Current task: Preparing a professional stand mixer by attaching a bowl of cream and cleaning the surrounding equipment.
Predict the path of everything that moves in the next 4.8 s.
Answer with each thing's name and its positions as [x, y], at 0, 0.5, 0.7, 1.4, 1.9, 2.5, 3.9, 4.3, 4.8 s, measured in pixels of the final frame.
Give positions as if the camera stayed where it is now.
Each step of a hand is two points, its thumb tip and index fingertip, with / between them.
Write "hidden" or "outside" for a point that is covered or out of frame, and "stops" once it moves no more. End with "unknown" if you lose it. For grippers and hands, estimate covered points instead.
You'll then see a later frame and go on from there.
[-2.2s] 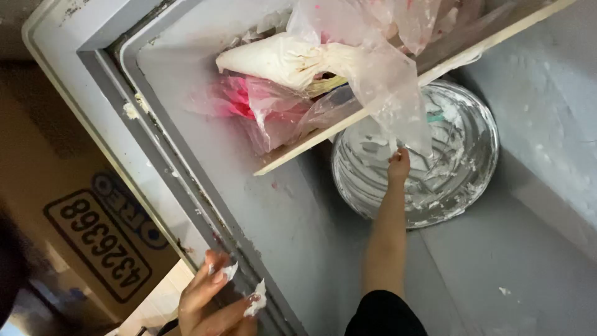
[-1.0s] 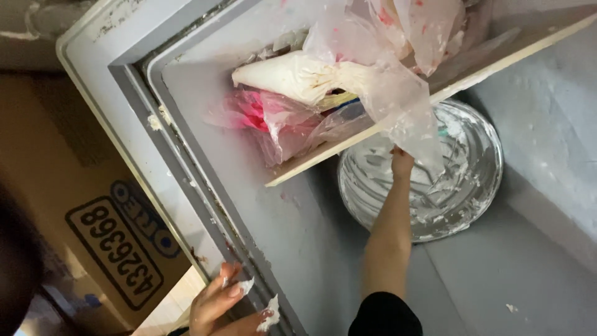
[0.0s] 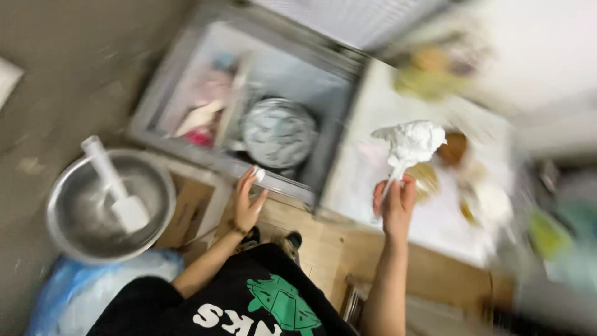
white plastic spatula: [401, 163] outside outside outside outside outside outside outside outside
left hand: [266, 191]/[258, 176] [399, 323]/[413, 310] outside outside outside outside outside outside outside
right hand: [397, 182]/[395, 178] outside outside outside outside outside outside outside outside

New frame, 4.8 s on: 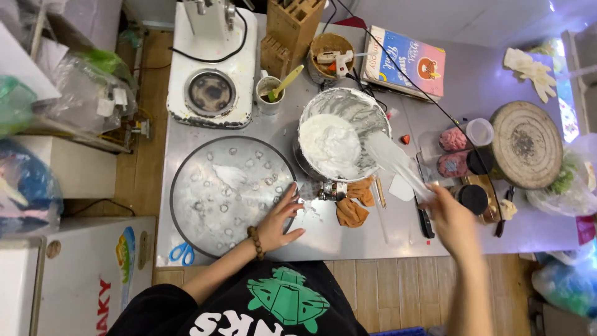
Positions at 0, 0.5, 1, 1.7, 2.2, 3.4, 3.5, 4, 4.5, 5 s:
white plastic spatula: [401, 168] [397, 115] [392, 128] [370, 167] [365, 205] [257, 193] [308, 188] [351, 209] [359, 213] [329, 217]
left hand: [304, 232]/[305, 209] [311, 234]/[307, 215] [314, 236]/[308, 217] [256, 277]/[261, 254] [225, 272]/[228, 245] [200, 251]/[189, 226] [201, 249]/[190, 225] [224, 251]/[219, 225] [248, 237]/[263, 204] [313, 250]/[314, 208]
right hand: [429, 203]/[426, 186] [448, 138]/[439, 124] [411, 115]/[406, 116] [382, 211]/[382, 186] [385, 245]/[377, 222] [273, 225]/[274, 211] [304, 223]/[308, 209] [354, 249]/[358, 230] [362, 253]/[361, 244] [338, 261]/[334, 250]

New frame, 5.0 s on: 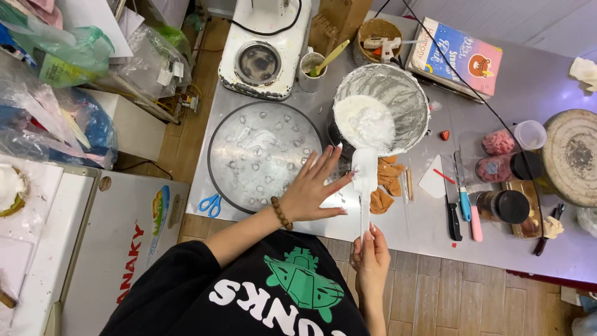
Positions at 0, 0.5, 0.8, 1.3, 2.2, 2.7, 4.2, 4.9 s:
white plastic spatula: [365, 191] [365, 192] [374, 187] [372, 179] [381, 211] [460, 243] [459, 225] [423, 157]
orange cloth: [381, 201] [381, 201] [381, 201] [381, 201] [377, 193] [375, 190] [356, 203] [359, 212]
left hand: [346, 214]/[354, 173] [328, 194]/[337, 158] [295, 173]/[328, 146] [270, 162]/[322, 142] [336, 167]/[372, 176] [373, 193]/[384, 192] [361, 212]/[376, 198] [358, 208]/[356, 205]
right hand: [367, 235]/[364, 225] [371, 238]/[364, 228] [378, 230]/[373, 222] [369, 223]/[368, 214] [378, 254]/[375, 245] [444, 276]/[436, 265] [452, 263]/[443, 253] [425, 204]/[431, 187]

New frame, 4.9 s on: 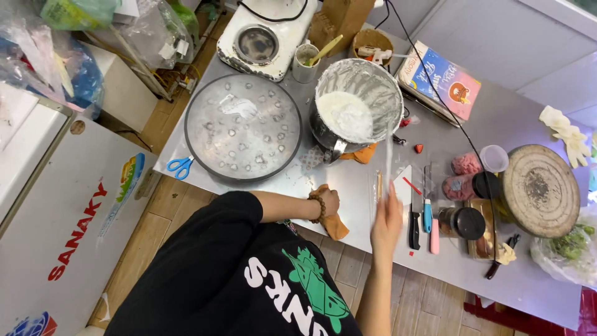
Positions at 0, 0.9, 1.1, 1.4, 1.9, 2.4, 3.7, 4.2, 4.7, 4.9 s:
white plastic spatula: [389, 154] [384, 121] [396, 103] [381, 136] [381, 135] [388, 158] outside outside outside outside
orange cloth: [332, 218] [345, 225] [338, 222] stops
left hand: [329, 209]/[328, 207] [327, 227]/[346, 204] [318, 232]/[331, 202] [317, 204]/[321, 178] [326, 191]/[324, 159] [249, 201]/[247, 180] outside outside outside outside
right hand: [384, 200]/[392, 184] [395, 135]/[396, 146] [416, 131]/[413, 140] [390, 171]/[394, 169] [393, 171]/[396, 154] [378, 188]/[382, 181] outside outside outside outside

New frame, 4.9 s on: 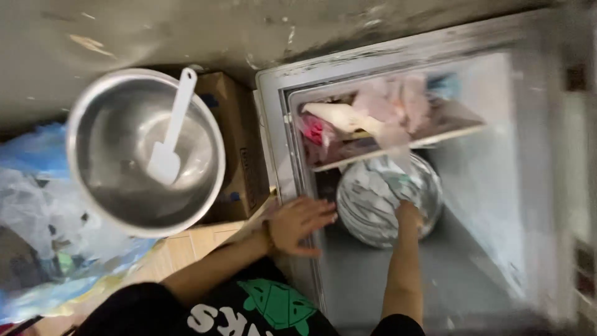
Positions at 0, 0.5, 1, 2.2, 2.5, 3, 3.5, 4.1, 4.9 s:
white plastic spatula: [396, 191] [408, 207] [417, 220] [459, 220] [478, 267] hidden outside outside outside
left hand: [321, 250]/[332, 213] [283, 241]/[293, 233] [281, 246]/[294, 236] [328, 228]/[335, 211] [351, 218]/[358, 197] outside outside outside outside
right hand: [403, 207]/[406, 203] [403, 191]/[405, 189] [410, 209]/[410, 207] [433, 214]/[437, 212] [446, 272]/[451, 271] unknown

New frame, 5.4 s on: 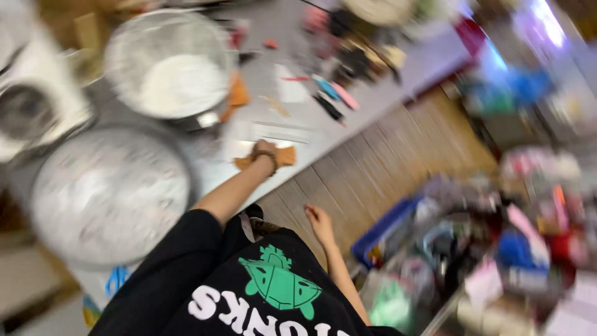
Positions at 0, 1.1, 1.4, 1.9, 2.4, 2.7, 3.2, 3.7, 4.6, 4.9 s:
orange cloth: [271, 157] [277, 138] [245, 141] stops
wire whisk attachment: hidden hidden hidden hidden [369, 186] [283, 177] [92, 196] outside [8, 84] outside
left hand: [276, 159]/[273, 149] [284, 160]/[275, 138] [305, 175]/[305, 156] [304, 186]/[304, 169] [308, 200]/[305, 184] [268, 186]/[257, 162] [50, 204]/[12, 179] outside outside/[13, 71] outside/[2, 67]
right hand: [310, 209]/[309, 204] [414, 245]/[418, 246] [427, 258]/[423, 257] [449, 247]/[445, 250] [356, 202]/[367, 197] [294, 221]/[294, 204] [124, 171]/[124, 167] outside/[11, 113] outside outside

